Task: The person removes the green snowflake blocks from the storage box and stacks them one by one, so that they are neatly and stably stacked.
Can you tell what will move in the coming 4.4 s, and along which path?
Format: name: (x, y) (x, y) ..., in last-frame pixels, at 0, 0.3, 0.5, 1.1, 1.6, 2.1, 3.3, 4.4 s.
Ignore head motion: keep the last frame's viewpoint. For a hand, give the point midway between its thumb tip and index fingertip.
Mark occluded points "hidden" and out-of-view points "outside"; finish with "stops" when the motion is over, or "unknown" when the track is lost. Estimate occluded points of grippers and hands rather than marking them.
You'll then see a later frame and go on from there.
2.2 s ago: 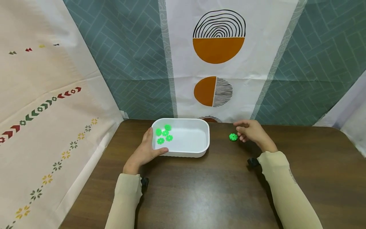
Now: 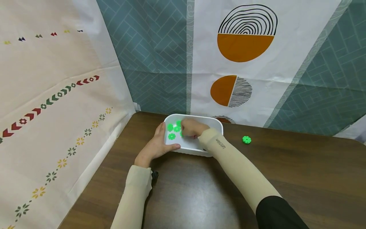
green snowflake block: (182, 134) (183, 135) (184, 132) (188, 122) (190, 116) (198, 112) (239, 128) (252, 135)
right hand: (183, 134) (183, 135) (184, 135) (187, 124) (188, 117) (195, 112) (237, 126) (252, 133)

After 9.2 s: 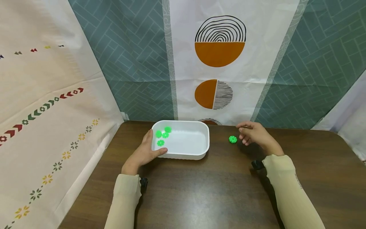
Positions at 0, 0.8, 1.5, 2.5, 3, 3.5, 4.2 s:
right hand: (237, 129) (235, 127) (214, 125) (169, 129) (168, 134) (170, 135) (171, 136)

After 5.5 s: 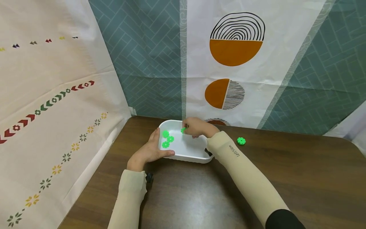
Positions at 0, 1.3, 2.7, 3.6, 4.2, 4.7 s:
green snowflake block: (184, 130) (211, 126) (247, 130) (243, 138) stops
right hand: (182, 132) (210, 128) (244, 130) (242, 136) stops

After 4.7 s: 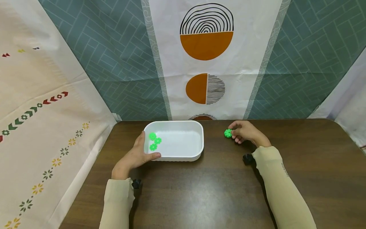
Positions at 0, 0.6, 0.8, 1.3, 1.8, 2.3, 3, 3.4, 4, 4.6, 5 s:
right hand: (229, 131) (228, 131) (228, 131) (228, 131) (231, 128) (232, 125) (230, 120) (230, 120) (229, 120) (211, 120) (188, 118)

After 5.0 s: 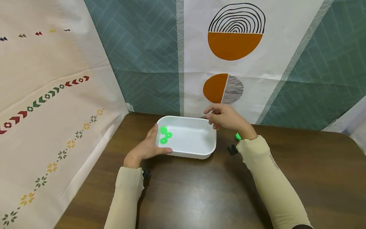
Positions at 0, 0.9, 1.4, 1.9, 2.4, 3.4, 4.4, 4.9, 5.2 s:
green snowflake block: (164, 130) (164, 130) (164, 130) (164, 130) (173, 121) (199, 112) (241, 125) (249, 125) (246, 126)
right hand: (204, 116) (173, 126) (164, 132) (165, 130) (173, 122) (198, 114) (240, 126) (248, 126) (245, 128)

